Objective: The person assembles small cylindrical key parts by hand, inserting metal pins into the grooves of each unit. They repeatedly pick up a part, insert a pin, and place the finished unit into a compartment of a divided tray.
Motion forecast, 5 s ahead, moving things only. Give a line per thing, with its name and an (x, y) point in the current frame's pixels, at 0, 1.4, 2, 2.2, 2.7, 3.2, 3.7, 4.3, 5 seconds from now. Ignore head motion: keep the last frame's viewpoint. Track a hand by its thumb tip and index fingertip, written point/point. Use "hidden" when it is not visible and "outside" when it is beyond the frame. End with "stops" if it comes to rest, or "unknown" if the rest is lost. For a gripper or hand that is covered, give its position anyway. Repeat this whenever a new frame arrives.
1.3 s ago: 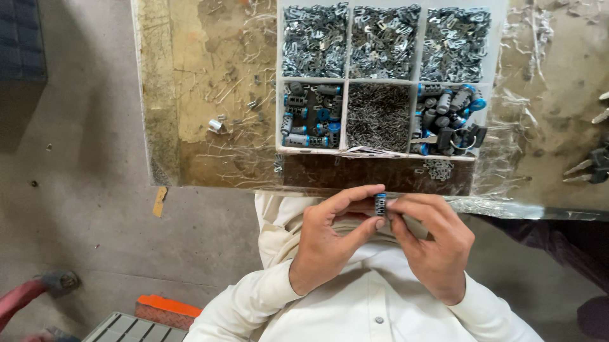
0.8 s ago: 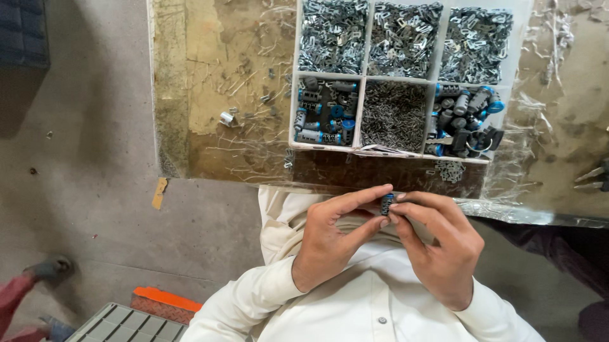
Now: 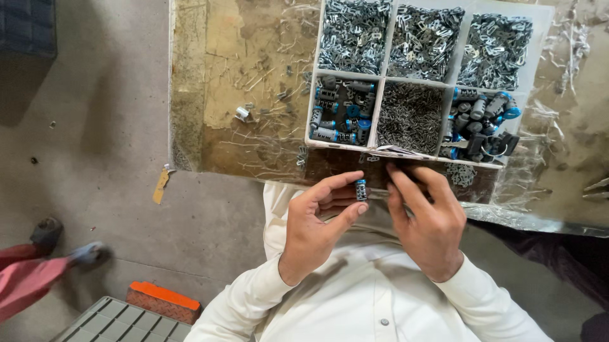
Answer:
grey lock cylinder with blue cap: (362, 190) (389, 199) (398, 206) (397, 220) (392, 217) (397, 219) (406, 224) (374, 273) hidden
black-headed keys on a ring: (489, 145) (489, 145) (489, 145) (489, 145) (493, 220) (429, 222) (436, 230) (391, 258) hidden
left hand: (363, 208)/(360, 175) (388, 218)/(388, 182) (390, 223)/(396, 191) (393, 232)/(396, 205) (391, 230)/(393, 205) (394, 229)/(399, 209) (392, 233)/(396, 220) (355, 164)/(353, 140) (399, 173)/(397, 161)
right hand: (392, 186)/(391, 167) (399, 210)/(404, 198) (405, 214)/(413, 194) (431, 197)/(436, 177) (515, 208)/(506, 196) (422, 221)/(426, 195) (429, 233)/(441, 214) (384, 261)/(374, 247) (422, 217)/(433, 186)

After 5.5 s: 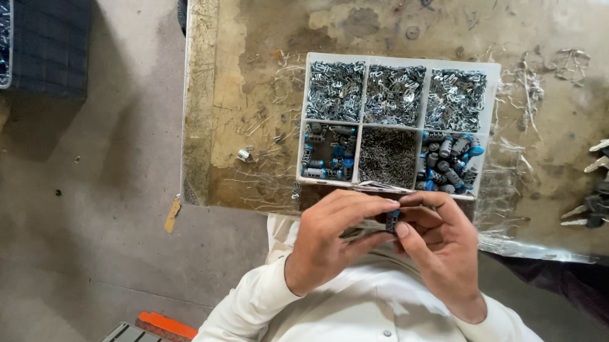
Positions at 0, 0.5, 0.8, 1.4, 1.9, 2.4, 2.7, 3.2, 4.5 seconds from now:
grey lock cylinder with blue cap: (392, 220) (380, 152) (382, 155) (391, 160) (392, 156) (390, 152) (390, 152) (393, 156) (392, 160)
left hand: (388, 239)/(391, 202) (377, 164)/(379, 135) (381, 171)/(382, 140) (389, 181)/(390, 143) (388, 174)/(392, 138) (390, 170)/(389, 137) (388, 171)/(390, 135) (391, 174)/(399, 139) (390, 179)/(396, 140)
right hand: (402, 224)/(407, 201) (389, 167)/(393, 148) (398, 164)/(404, 150) (405, 158)/(406, 150) (406, 160)/(408, 154) (398, 163)/(401, 150) (402, 164)/(407, 148) (400, 168)/(406, 156) (402, 156)/(409, 149)

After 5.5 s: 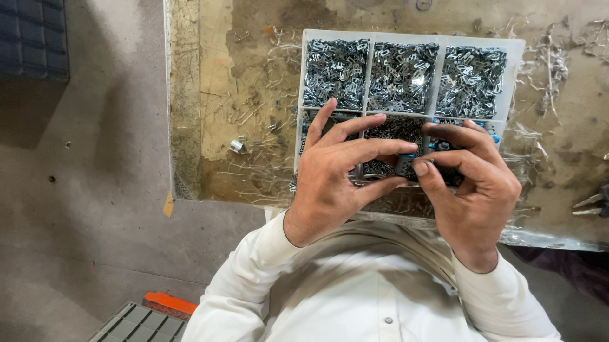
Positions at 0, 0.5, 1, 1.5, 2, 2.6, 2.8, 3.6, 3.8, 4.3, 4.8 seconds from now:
left hand: (402, 184)/(411, 146) (405, 187)/(412, 147) (407, 189)/(411, 150) (407, 188)/(412, 149) (402, 176)/(406, 136) (397, 173)/(403, 135) (397, 175)/(404, 136) (398, 176)/(407, 138) (400, 177)/(406, 139) (400, 176)/(411, 141) (397, 171)/(406, 133)
right hand: (416, 159)/(422, 156) (415, 162)/(424, 153) (417, 161)/(424, 153) (415, 161)/(424, 157) (403, 168)/(411, 152) (407, 163)/(414, 151) (408, 163)/(419, 149) (416, 166)/(422, 155) (414, 166)/(419, 156) (409, 169)/(417, 159) (413, 166)/(420, 153)

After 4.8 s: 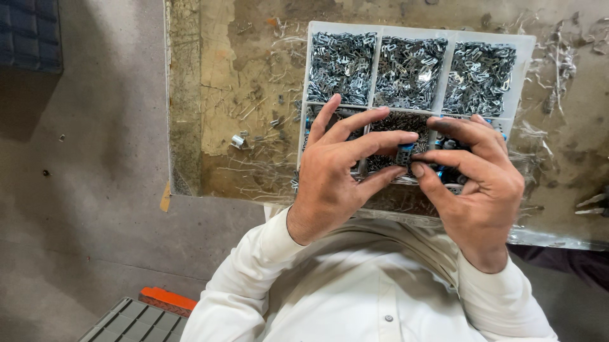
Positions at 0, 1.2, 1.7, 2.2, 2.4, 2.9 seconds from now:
grey lock cylinder with blue cap: (404, 155) (406, 264) (415, 258) (408, 245) (400, 238) (362, 221)
black-headed keys on a ring: hidden hidden outside (481, 181) (472, 178) (472, 178)
left hand: (401, 170)/(411, 132) (405, 284)/(409, 248) (412, 278)/(415, 240) (407, 267)/(409, 228) (400, 259)/(402, 221) (365, 240)/(363, 205)
right hand: (418, 165)/(425, 152) outside outside (476, 179)/(487, 169) (485, 199)/(496, 187) (390, 207)/(385, 188)

